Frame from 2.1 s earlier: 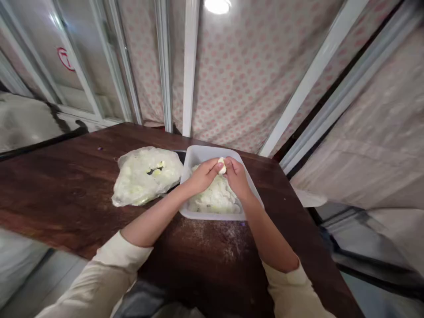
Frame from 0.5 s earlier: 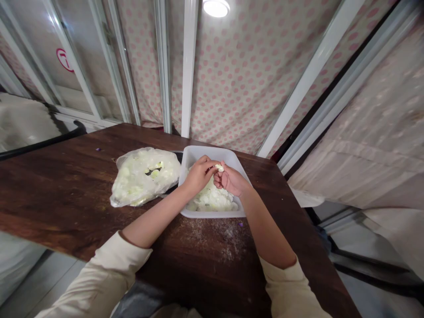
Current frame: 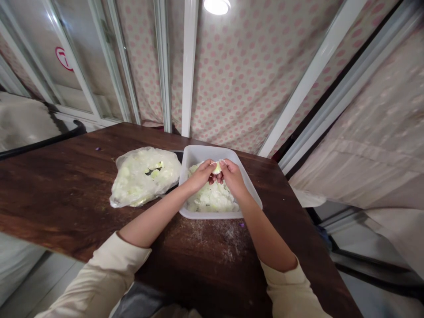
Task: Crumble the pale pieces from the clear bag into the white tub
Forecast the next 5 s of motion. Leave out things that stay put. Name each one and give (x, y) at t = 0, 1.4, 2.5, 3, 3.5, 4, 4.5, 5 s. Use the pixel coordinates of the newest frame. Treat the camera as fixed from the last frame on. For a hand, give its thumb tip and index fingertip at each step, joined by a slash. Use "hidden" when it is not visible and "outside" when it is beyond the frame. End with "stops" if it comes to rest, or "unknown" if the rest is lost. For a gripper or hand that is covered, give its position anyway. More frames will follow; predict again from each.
pale yellow-green vegetable piece: (217, 169) (214, 171) (211, 172) (215, 170) (211, 172) stops
right hand: (220, 161)/(221, 170) (225, 161)/(225, 169) (222, 161)/(222, 170) (220, 164)/(221, 172) (216, 163)/(214, 172) (210, 168)/(214, 175) (224, 163)/(226, 171) (213, 167)/(215, 173)

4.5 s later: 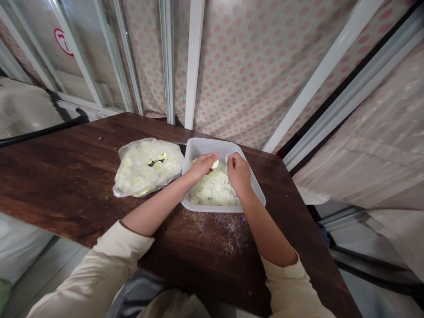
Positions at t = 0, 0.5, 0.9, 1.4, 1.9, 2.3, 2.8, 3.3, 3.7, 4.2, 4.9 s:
left hand: (219, 153)/(213, 163) (219, 152)/(216, 164) (221, 154)/(220, 163) (219, 152)/(217, 165) (223, 158)/(219, 165) (222, 154)/(215, 164) (224, 158)/(217, 165) (223, 156)/(216, 165) (225, 157)/(216, 166) (223, 157)/(218, 165) (217, 157)/(215, 153)
right hand: (229, 157)/(230, 165) (217, 160)/(219, 166) (224, 157)/(225, 165) (216, 160)/(218, 166) (224, 157)/(224, 167) (230, 156)/(229, 162) (224, 155)/(225, 163) (232, 153)/(231, 163) (226, 156)/(225, 165) stops

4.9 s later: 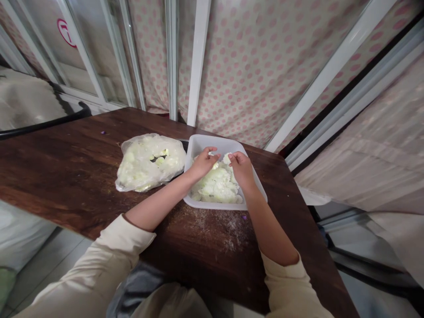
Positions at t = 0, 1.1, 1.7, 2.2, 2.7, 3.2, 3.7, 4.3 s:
left hand: (220, 154)/(218, 151) (221, 152)/(221, 156) (222, 150)/(219, 161) stops
right hand: (229, 154)/(231, 163) (222, 157)/(223, 165) (221, 158)/(222, 167) (227, 154)/(223, 163) (232, 151)/(226, 163) (224, 154)/(225, 164) (227, 152)/(227, 161) (232, 151)/(232, 160)

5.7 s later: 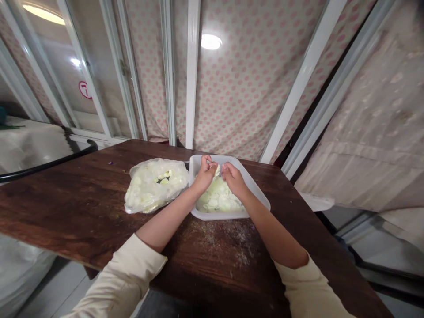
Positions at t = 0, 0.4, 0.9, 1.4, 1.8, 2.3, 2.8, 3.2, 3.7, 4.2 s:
left hand: (217, 165)/(211, 163) (222, 164)/(220, 168) (220, 162)/(220, 166) (216, 166)/(213, 162) (217, 163)/(214, 164) (219, 165)/(214, 164) (223, 165)/(222, 169) (224, 164)/(218, 172) (218, 163)/(220, 171) (219, 170)/(219, 165)

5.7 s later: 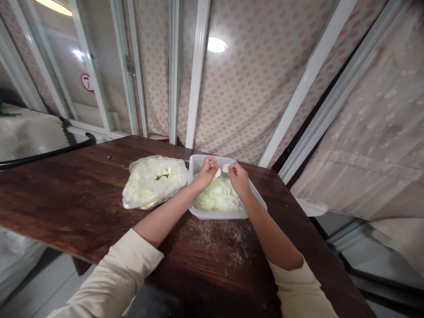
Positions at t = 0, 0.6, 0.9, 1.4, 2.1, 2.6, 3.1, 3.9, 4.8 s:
left hand: (219, 166)/(216, 163) (222, 164)/(216, 164) (225, 166)/(221, 172) (222, 164)/(217, 171) (222, 166)/(216, 172) (217, 167)/(216, 166) (220, 169)/(214, 162) stops
right hand: (229, 167)/(231, 174) (219, 168)/(218, 174) (225, 165)/(224, 173) (225, 166)/(224, 173) (224, 166)/(224, 174) (216, 172)/(219, 179) (219, 169)/(220, 175) (220, 169)/(222, 176) (218, 171)/(218, 174)

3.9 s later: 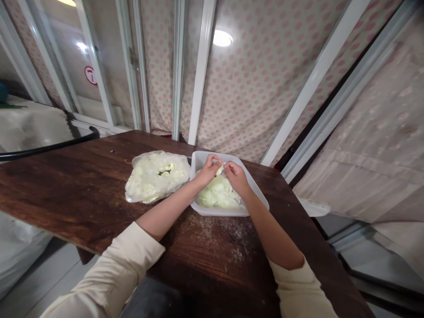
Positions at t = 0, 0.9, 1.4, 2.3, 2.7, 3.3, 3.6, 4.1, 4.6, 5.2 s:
right hand: (223, 166)/(225, 174) (221, 168)/(221, 170) (218, 169)/(222, 172) (226, 165)/(227, 167) (225, 163)/(227, 166) (225, 166)/(231, 165) (223, 167)/(227, 162) (221, 167)/(226, 162) (220, 167)/(223, 173) (220, 167)/(221, 172)

